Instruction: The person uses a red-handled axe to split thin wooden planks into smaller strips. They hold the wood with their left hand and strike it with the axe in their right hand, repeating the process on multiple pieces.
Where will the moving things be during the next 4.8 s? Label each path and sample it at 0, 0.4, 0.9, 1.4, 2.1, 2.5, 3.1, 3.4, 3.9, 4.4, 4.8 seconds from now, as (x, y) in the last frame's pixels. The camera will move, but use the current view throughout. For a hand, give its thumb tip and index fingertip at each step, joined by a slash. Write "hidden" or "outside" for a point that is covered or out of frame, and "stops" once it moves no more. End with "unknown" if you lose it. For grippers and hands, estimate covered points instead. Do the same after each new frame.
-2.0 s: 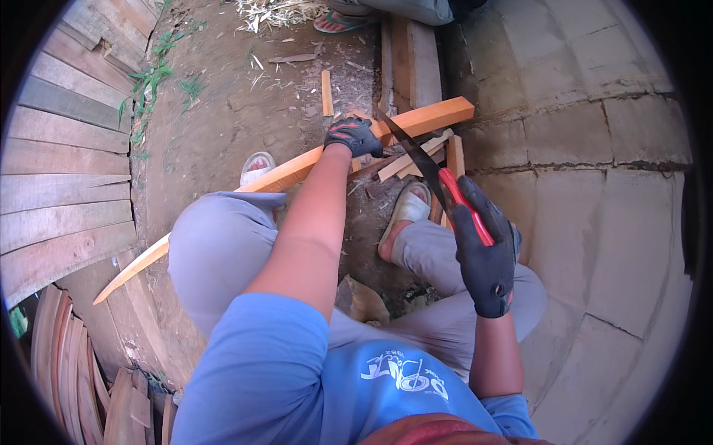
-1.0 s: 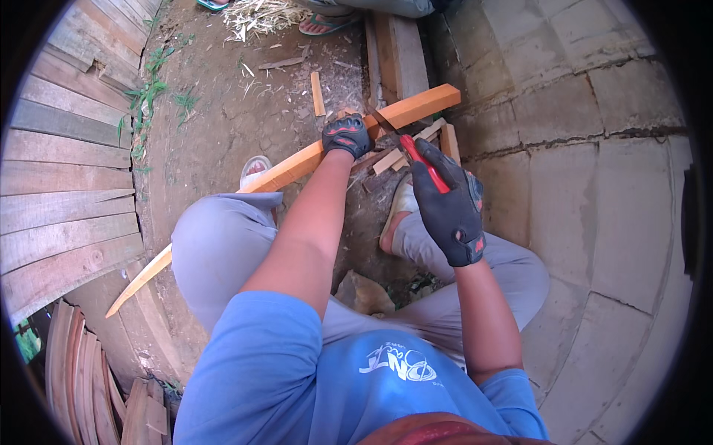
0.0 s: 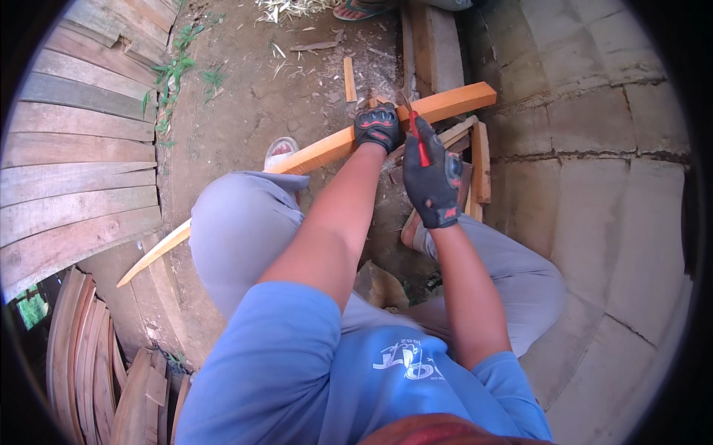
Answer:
red-handled hand saw: (413, 119) (413, 110) (424, 113) (423, 120) (417, 102) (413, 100) (419, 114) (415, 106) (396, 84) (428, 123) (482, 195)
left hand: (396, 121)/(388, 114) (399, 121)/(388, 114) (399, 129)/(388, 114) (396, 130)/(385, 126) (400, 129)/(393, 118) (407, 136)/(392, 118) (403, 135)/(394, 124) stops
right hand: (410, 138)/(416, 116) (419, 126)/(423, 112) (441, 124)/(444, 110) (436, 150)/(438, 131) (428, 105)/(434, 98) (424, 107)/(431, 98) (434, 134)/(437, 120) (424, 124)/(429, 112) (406, 95)/(408, 85) (444, 146)/(446, 129) (503, 227)/(507, 205)

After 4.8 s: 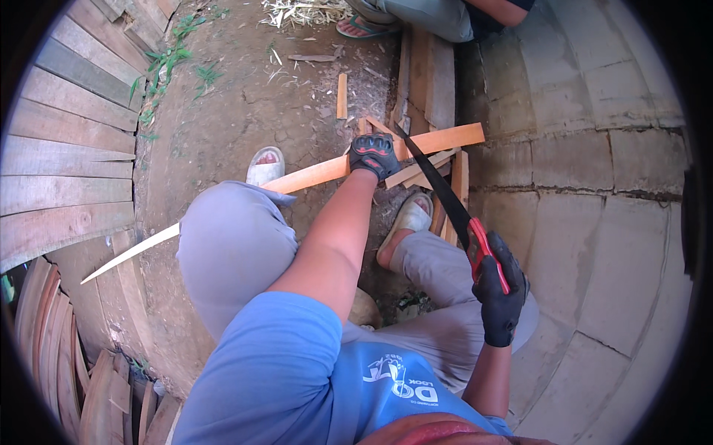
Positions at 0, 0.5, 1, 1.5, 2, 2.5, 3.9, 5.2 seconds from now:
red-handled hand saw: (469, 225) (443, 189) (408, 131) (399, 116) (469, 233) (454, 200) (402, 120) (424, 157)
right hand: (487, 254)/(492, 234) (461, 221)/(463, 203) (422, 146)/(424, 135) (410, 133)/(414, 121) (487, 265)/(490, 244) (474, 231)/(477, 211) (412, 139)/(415, 127) (436, 180)/(438, 166)

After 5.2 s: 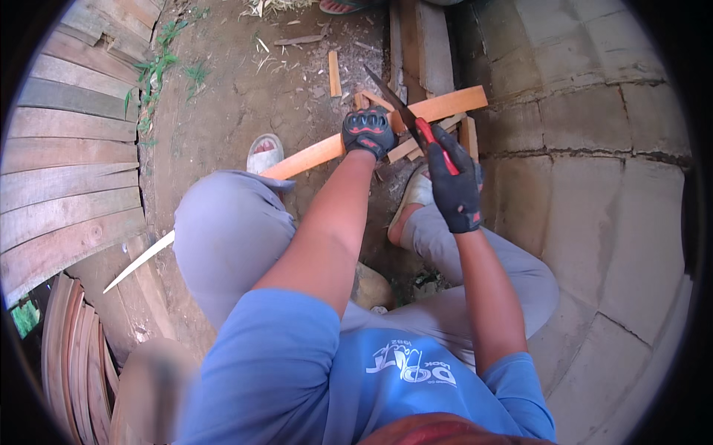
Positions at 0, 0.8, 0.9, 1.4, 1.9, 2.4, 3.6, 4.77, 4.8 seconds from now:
red-handled hand saw: (419, 125) (389, 84) (399, 97) (474, 213) (423, 127) (393, 84) (457, 187) (389, 86) (391, 85)
right hand: (435, 149)/(436, 133) (401, 99)/(403, 88) (414, 117)/(416, 103) (492, 251)/(495, 227) (440, 152)/(441, 137) (396, 95)/(401, 85) (474, 224)/(476, 203) (398, 103)/(402, 91) (400, 104)/(404, 91)

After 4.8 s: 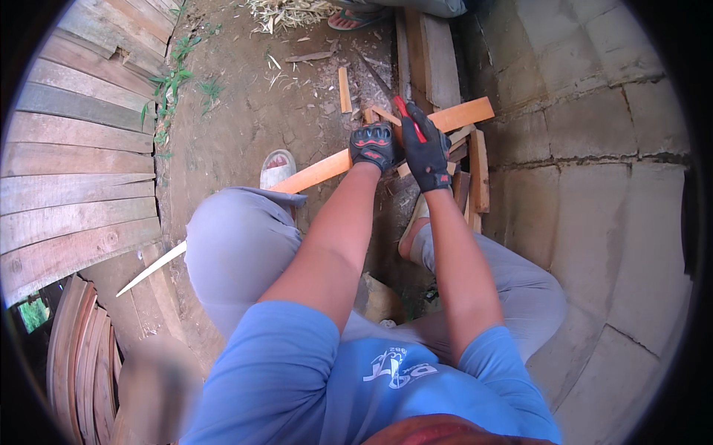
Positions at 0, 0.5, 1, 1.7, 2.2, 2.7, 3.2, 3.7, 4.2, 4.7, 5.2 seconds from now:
red-handled hand saw: (398, 101) (405, 109) (437, 156) (474, 210) (436, 158) (433, 147) (422, 135) (420, 137) (416, 127) (405, 109) (396, 107)
right hand: (406, 121)/(410, 107) (414, 136)/(420, 118) (455, 187)/(457, 168) (488, 247)/(496, 223) (449, 185)/(456, 168) (447, 165)/(449, 151) (436, 155)/(442, 141) (434, 159)/(439, 146) (430, 142)/(435, 133) (414, 99)/(420, 103) (407, 104)/(415, 102)

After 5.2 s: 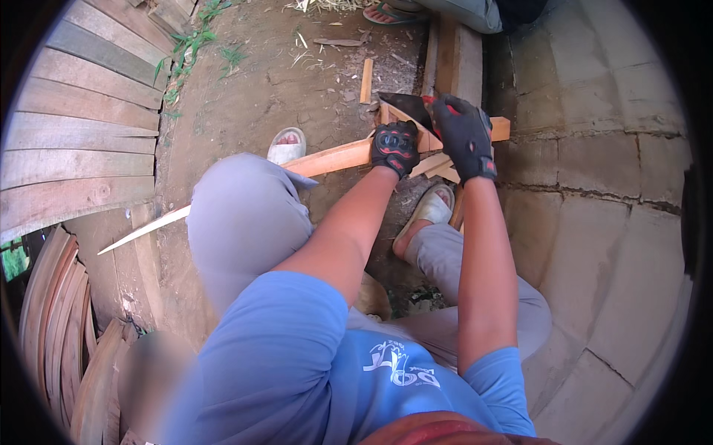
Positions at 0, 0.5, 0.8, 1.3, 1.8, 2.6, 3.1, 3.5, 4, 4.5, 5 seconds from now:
red-handled hand saw: (424, 107) (466, 176) (494, 226) (502, 200) (438, 130) (437, 128) (503, 237) (483, 181) (428, 107) (435, 121) (494, 252)
right hand: (437, 106)/(443, 106) (481, 206)/(487, 189) (511, 260)/(515, 240) (520, 236)/(521, 218) (452, 150)/(455, 138) (446, 156)/(453, 140) (520, 272)/(524, 251) (505, 211)/(505, 194) (436, 117)/(440, 108) (446, 142)/(449, 128) (505, 291)/(512, 266)

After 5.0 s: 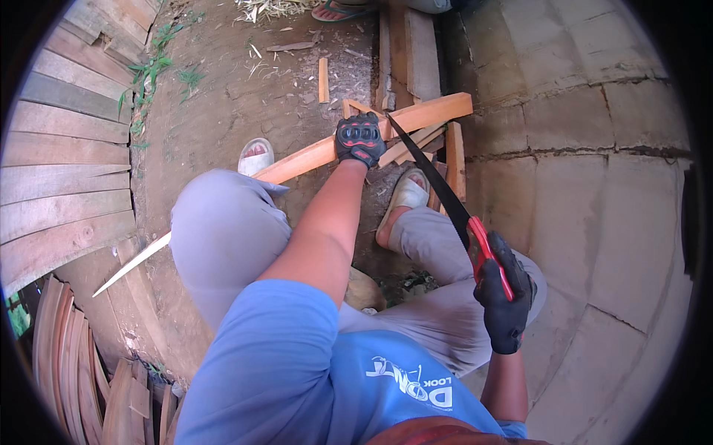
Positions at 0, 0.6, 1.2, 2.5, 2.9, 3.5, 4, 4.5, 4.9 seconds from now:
red-handled hand saw: (470, 225) (409, 128) (377, 93) (460, 213) (432, 165) (402, 122) (375, 96) (392, 75) (478, 136)
right hand: (489, 262)/(492, 236) (429, 145)/(430, 134) (386, 103)/(387, 93) (475, 251)/(478, 226) (443, 202)/(445, 178) (417, 136)/(417, 128) (382, 103)/(384, 94) (417, 84)/(417, 72) (504, 156)/(499, 139)

